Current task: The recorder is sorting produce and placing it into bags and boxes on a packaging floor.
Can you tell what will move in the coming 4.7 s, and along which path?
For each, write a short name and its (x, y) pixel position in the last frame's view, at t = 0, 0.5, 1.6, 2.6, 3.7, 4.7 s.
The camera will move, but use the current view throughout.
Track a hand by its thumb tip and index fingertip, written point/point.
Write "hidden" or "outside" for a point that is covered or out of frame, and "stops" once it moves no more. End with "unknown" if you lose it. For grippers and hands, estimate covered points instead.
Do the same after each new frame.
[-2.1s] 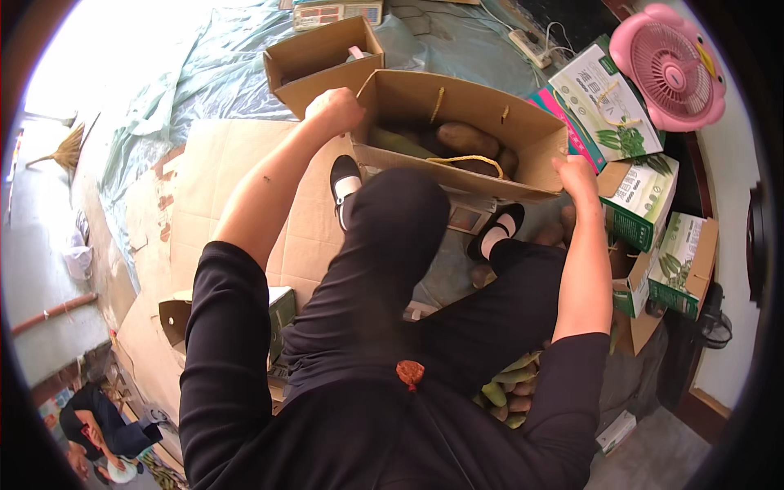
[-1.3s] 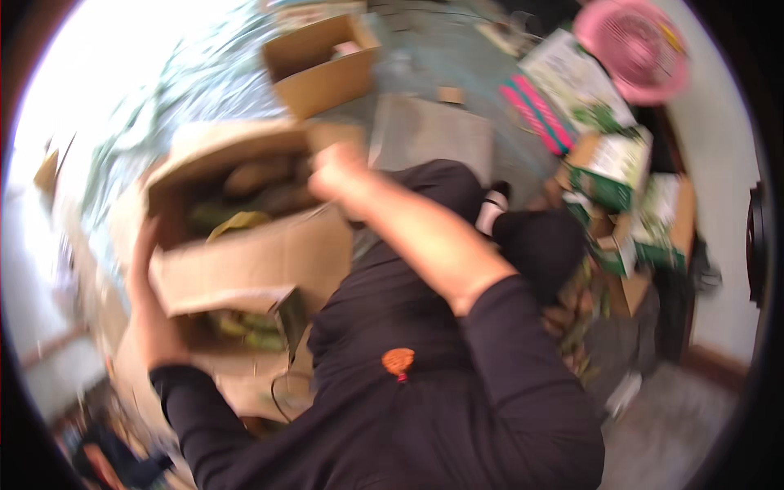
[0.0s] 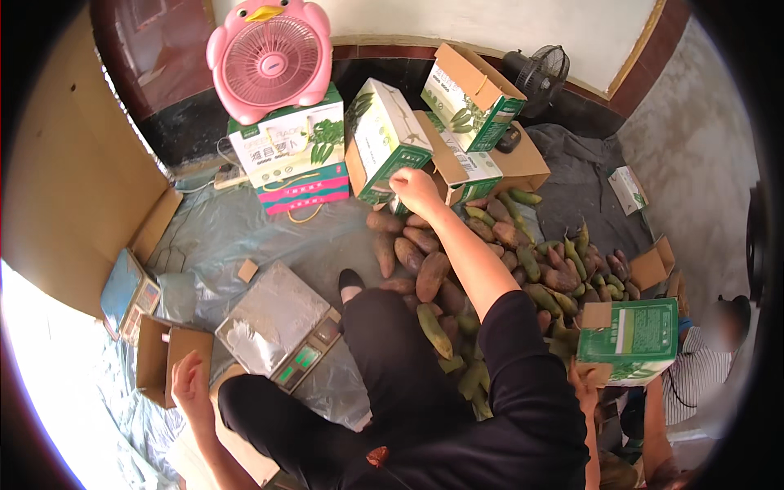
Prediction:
open produce carton with yellow rope handles: (472, 98) (471, 88) (463, 86) (237, 311) (250, 311) (253, 317)
green radish: hidden hidden hidden (459, 366) (483, 353) hidden
left hand: (200, 371)/(196, 355) (251, 338)/(250, 325) (250, 358)/(247, 344) (241, 371)/(226, 347) (239, 362)/(237, 350) (249, 365)/(250, 355)
right hand: (392, 182)/(392, 183) (479, 115)/(490, 98) (516, 107)/(524, 106) (304, 279)/(304, 274) (472, 327)/(473, 323) (439, 341)/(447, 328)

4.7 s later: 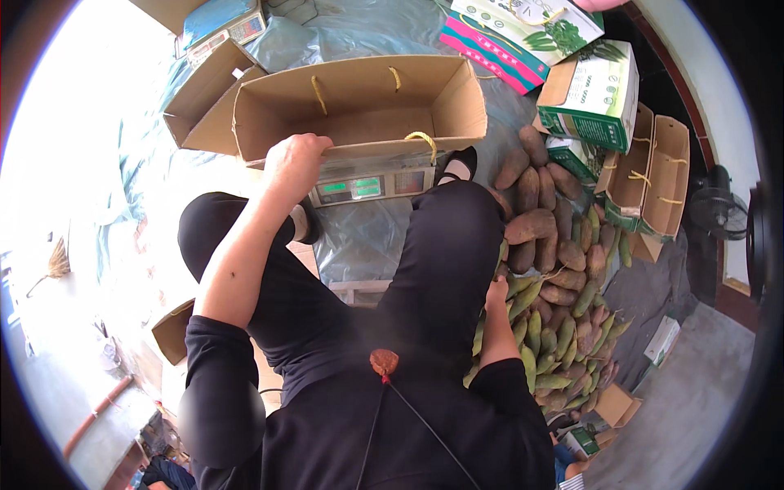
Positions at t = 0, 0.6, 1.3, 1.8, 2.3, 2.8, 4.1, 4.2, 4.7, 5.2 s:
green radish with a pale tip: (496, 269) (496, 269) (496, 269) (496, 269) (496, 269) (497, 261) (420, 86) (368, 98) (345, 126) (345, 126)
left hand: (318, 159)/(327, 149) (325, 158)/(337, 147) (326, 166)/(341, 157) (319, 159)/(331, 148) (319, 161)/(331, 149) (319, 163)/(333, 152) (325, 169)/(337, 161) (325, 169)/(338, 161) (309, 165)/(328, 156) (321, 165)/(333, 152)
right hand: (479, 277)/(492, 273) (532, 172)/(539, 134) (351, 145)/(352, 136) (419, 98)/(414, 69) (520, 241)/(527, 234) (493, 263)/(511, 272) (446, 123)/(440, 71) (401, 124)/(389, 82) (379, 104)/(380, 72) (550, 254)/(559, 248)

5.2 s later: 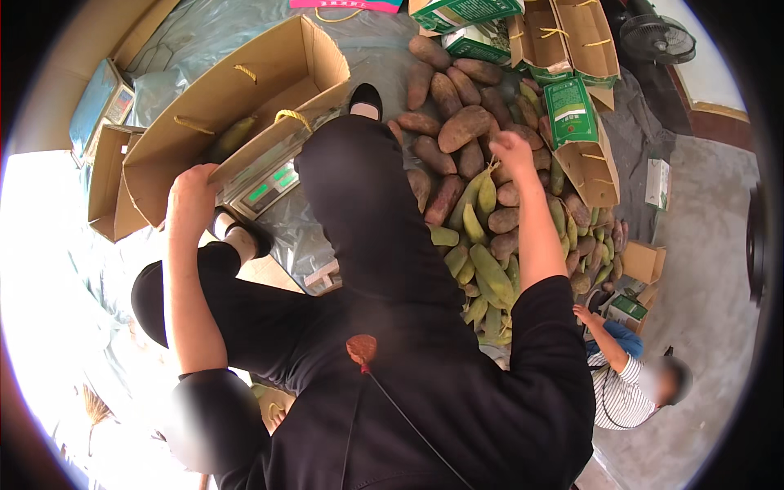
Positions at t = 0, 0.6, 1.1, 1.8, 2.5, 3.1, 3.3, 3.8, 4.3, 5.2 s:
yellow-green radish with a thin root: (488, 194) (486, 194) (492, 208) (353, 3) (256, 126) stops
green radish: (442, 235) (442, 235) (442, 235) (442, 235) (442, 235) (442, 235) (441, 218) (439, 178) (436, 150) (260, 103)
right hand: (491, 145)/(498, 135) (486, 173)/(490, 174) (500, 189)/(497, 192) outside (300, 61)/(293, 60) (429, 218)/(433, 206) (419, 230)/(419, 217) (439, 220)/(437, 216) (439, 176)/(445, 145) (282, 61)/(274, 24)

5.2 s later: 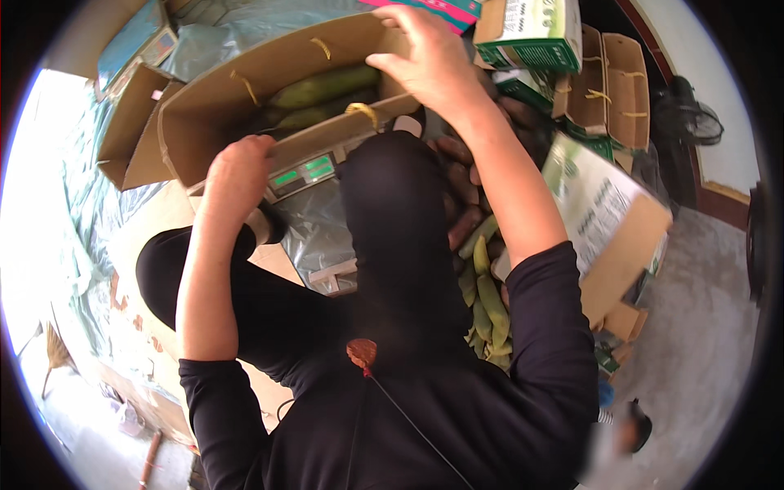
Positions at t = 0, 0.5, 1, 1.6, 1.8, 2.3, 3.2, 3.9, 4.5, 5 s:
white and green printed carton: (606, 227) (606, 227) (566, 147) (558, 150) (585, 176) (680, 170) (698, 107) (633, 32) (619, 28) (604, 25)
left hand: (268, 157)/(272, 147) (271, 162)/(272, 147) (276, 163)/(276, 150) (284, 158)/(282, 126) (295, 141)/(294, 108) (294, 148)/(293, 120) (291, 154)/(291, 126) (280, 161)/(286, 130) (271, 157)/(279, 127) (269, 167)/(274, 140)
right hand: (384, 59)/(390, 19) (505, 200)/(513, 190) (610, 170)/(637, 158) (582, 199)/(583, 192) (582, 220)/(588, 222) (631, 226)/(635, 221) (668, 167)/(670, 160) (646, 99)/(651, 104) (508, 220)/(509, 217) (471, 253)/(484, 240)

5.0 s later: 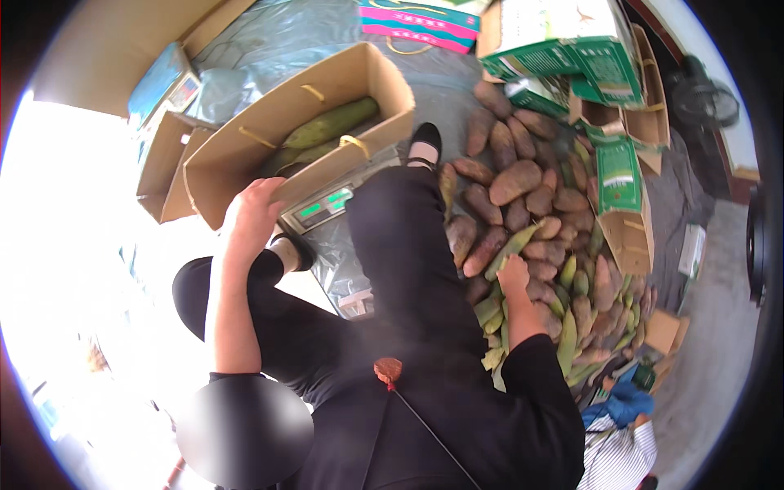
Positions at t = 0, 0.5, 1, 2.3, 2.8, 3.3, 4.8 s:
plump green radish: (514, 298) (514, 283) (535, 129) hidden (296, 163) stops
green radish: hidden hidden hidden (508, 308) (504, 306) (521, 219) (337, 135)
left hand: (277, 206)/(280, 182) (270, 207)/(279, 190) (269, 208)/(280, 192) (263, 201)/(263, 181) (269, 204)/(273, 192) (265, 209)/(277, 194) (261, 194)/(257, 177)
right hand: (497, 271)/(509, 257) (509, 278)/(519, 266) (595, 157)/(613, 134) (509, 300)/(516, 289) (506, 314)/(510, 298) (532, 231)/(553, 205) (528, 227)/(534, 223)

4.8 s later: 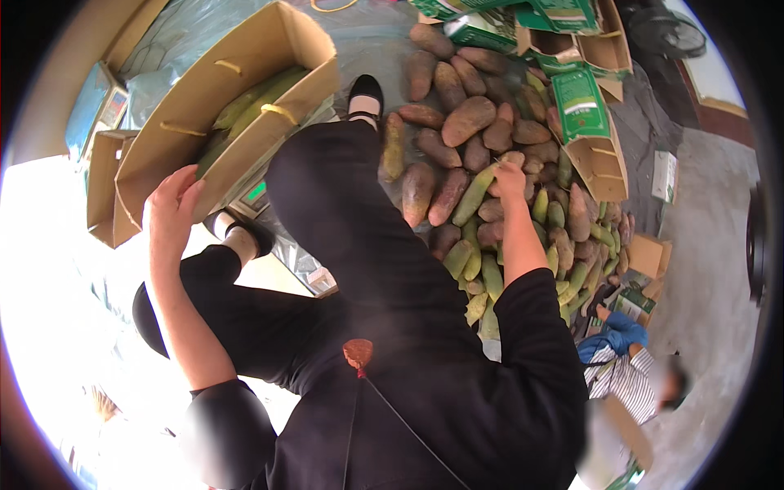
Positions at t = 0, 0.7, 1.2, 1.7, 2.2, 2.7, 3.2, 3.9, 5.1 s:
long green radish with a tapered root: (474, 195) (484, 192) (481, 188) (480, 190) (502, 173) (504, 122) (483, 129) (426, 26) (205, 134)
left hand: (197, 184)/(191, 168) (218, 173)/(213, 163) (216, 177)/(208, 169) (212, 184)/(206, 171) (210, 182)/(203, 169) (209, 182)/(201, 167) (209, 183)/(203, 168) (208, 189)/(207, 179) (208, 187)/(205, 172)
right hand: (493, 168)/(499, 163) (497, 161)/(500, 156) (493, 159)/(504, 155) (497, 160)/(498, 160) (548, 158)/(546, 155) (582, 107)/(572, 100) (551, 113)/(541, 108) (604, 58)/(575, 35) (464, 167)/(465, 160)

